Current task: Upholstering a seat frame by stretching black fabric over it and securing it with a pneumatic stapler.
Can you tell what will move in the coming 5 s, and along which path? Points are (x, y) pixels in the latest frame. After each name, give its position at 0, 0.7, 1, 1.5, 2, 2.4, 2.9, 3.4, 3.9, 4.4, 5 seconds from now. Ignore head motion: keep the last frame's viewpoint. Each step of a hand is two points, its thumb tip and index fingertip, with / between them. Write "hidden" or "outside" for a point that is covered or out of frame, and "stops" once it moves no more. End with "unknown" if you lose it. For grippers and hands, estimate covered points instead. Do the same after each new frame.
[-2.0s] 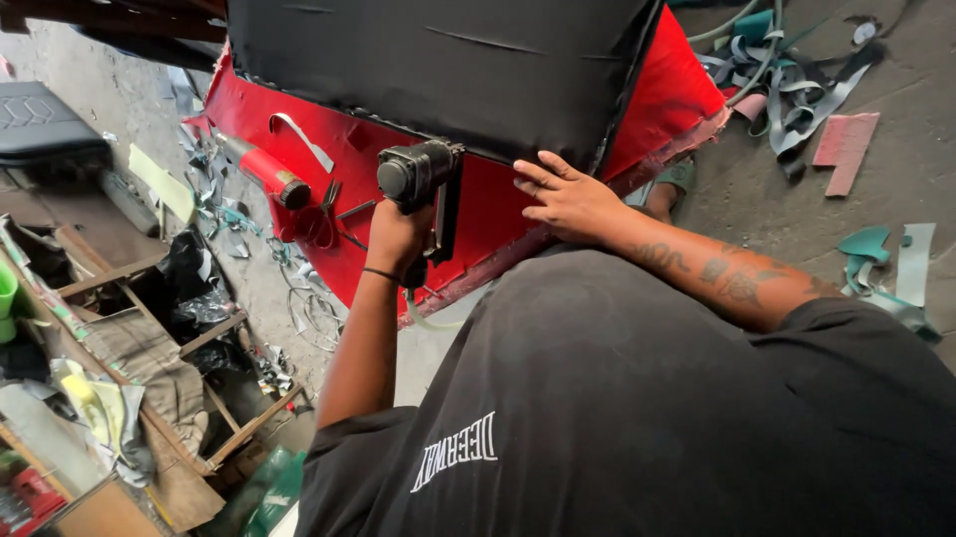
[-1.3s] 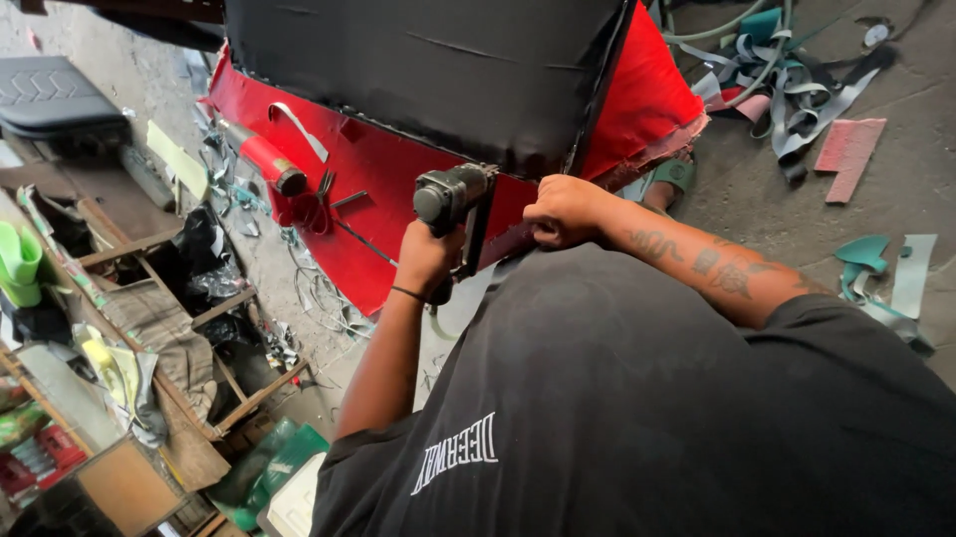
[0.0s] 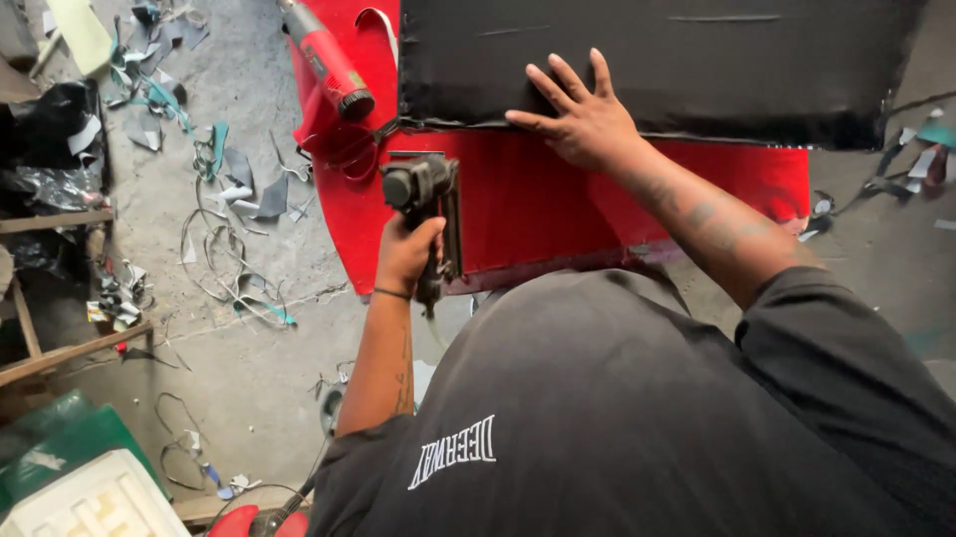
pneumatic stapler: (427, 201) (473, 165) (475, 158) (496, 168) (524, 172) (445, 209) (445, 230) (445, 230) (445, 230) (437, 218) (422, 200)
black upholstered seat: (650, 63) (651, 70) (651, 70) (651, 70) (651, 70) (651, 70) (651, 70) (640, 87) (733, 105) (778, 83) (783, 39)
left hand: (442, 219)/(433, 240) (482, 188)/(482, 202) (487, 184)/(486, 200) (507, 190)/(506, 204) (535, 198)/(535, 211) (466, 231)/(440, 221) (386, 129)/(370, 122) (547, 276)/(549, 285) (600, 263)/(609, 229) (484, 211)/(458, 188) (448, 222)/(446, 232)
right hand: (550, 132)/(506, 115) (561, 148)/(549, 165) (559, 160)/(551, 168) (578, 130)/(552, 87) (640, 83)/(646, 58) (642, 145)/(628, 150) (762, 157)/(761, 179) (803, 59)/(814, 20) (639, 184)/(671, 140) (730, 236)/(729, 186) (601, 119)/(563, 85)

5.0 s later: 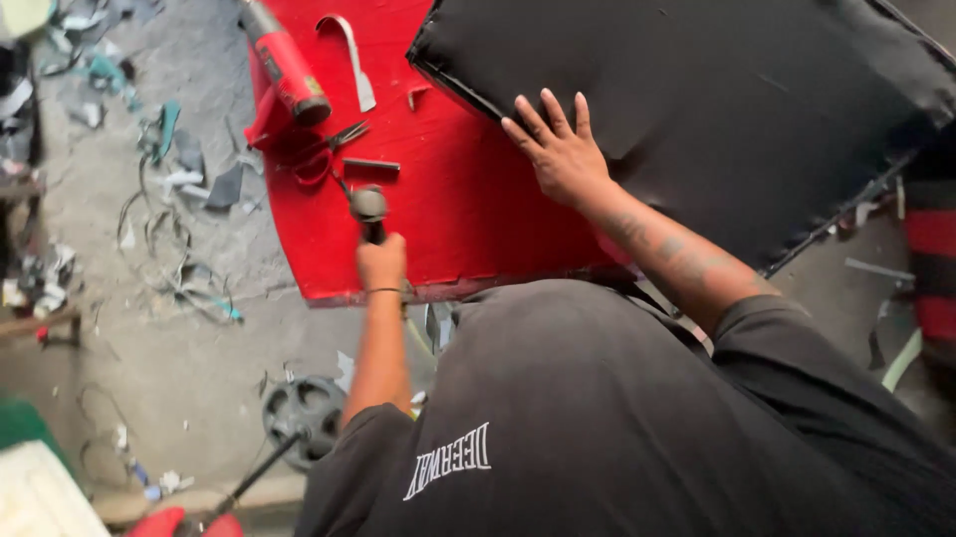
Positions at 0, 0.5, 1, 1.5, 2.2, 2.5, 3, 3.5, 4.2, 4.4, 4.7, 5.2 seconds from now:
pneumatic stapler: (369, 212) (427, 141) (437, 148) (473, 165) (500, 202) (474, 227) (527, 266) (421, 272) (295, 413) (293, 394) (318, 284) (456, 182)
black upholstered seat: (702, 104) (688, 123) stops
strip of staples: (372, 164) (372, 164) (372, 164) (372, 164) (372, 164) (372, 164) (372, 164) (372, 164) (371, 171) (383, 170) (430, 170) (537, 207)
left hand: (393, 237)/(390, 247) (438, 162)/(424, 169) (447, 172)/(429, 178) (484, 186)/(462, 198) (512, 228)/(498, 232) (492, 258)/(484, 272) (510, 273)/(514, 266) (433, 308)/(422, 322) (299, 424)/(301, 437) (308, 404)/(308, 414) (328, 315)/(341, 314) (433, 219)/(477, 190)
right hand: (539, 157)/(505, 122) (529, 184)/(499, 172) (535, 189)/(519, 183) (622, 124)/(627, 114) (636, 111)/(635, 108) (619, 113)/(624, 109) (567, 250)/(540, 231) (465, 286)/(433, 267) (387, 183)/(390, 170) (404, 174)/(404, 171) (449, 198)/(459, 155) (542, 249)/(585, 207)

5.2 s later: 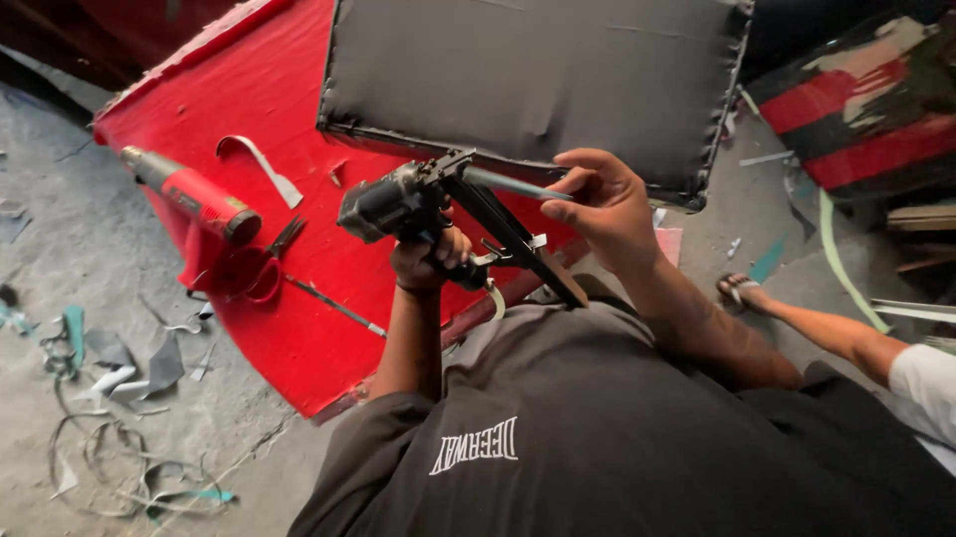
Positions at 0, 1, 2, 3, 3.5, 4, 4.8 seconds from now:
pneumatic stapler: (426, 212) (380, 241) (410, 187) (426, 213) (440, 222) (453, 234) (347, 298)
left hand: (423, 251)/(450, 206) (378, 269)/(385, 225) (423, 214)/(414, 217) (438, 234)/(429, 242) (454, 245)/(444, 247) (463, 254)/(454, 257) (382, 304)/(337, 299)
right hand: (539, 216)/(556, 163) (488, 313)/(466, 257) (500, 177)/(470, 156) (541, 149)/(545, 142) (555, 140)/(561, 132) (558, 134)/(565, 123) (740, 153)/(732, 154)

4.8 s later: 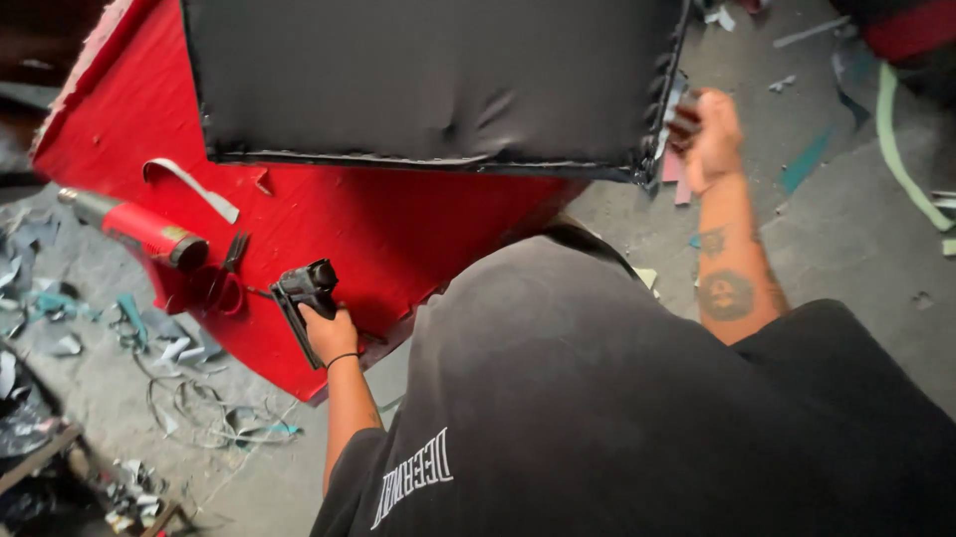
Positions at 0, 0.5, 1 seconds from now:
pneumatic stapler: (306, 301) (332, 287) (332, 287)
black upholstered seat: (433, 78) (445, 61) (454, 55)
left hand: (341, 303)/(298, 303) (228, 198)/(224, 197) outside/(209, 44)
right hand: (707, 94)/(700, 94) (698, 41)/(651, 56) outside

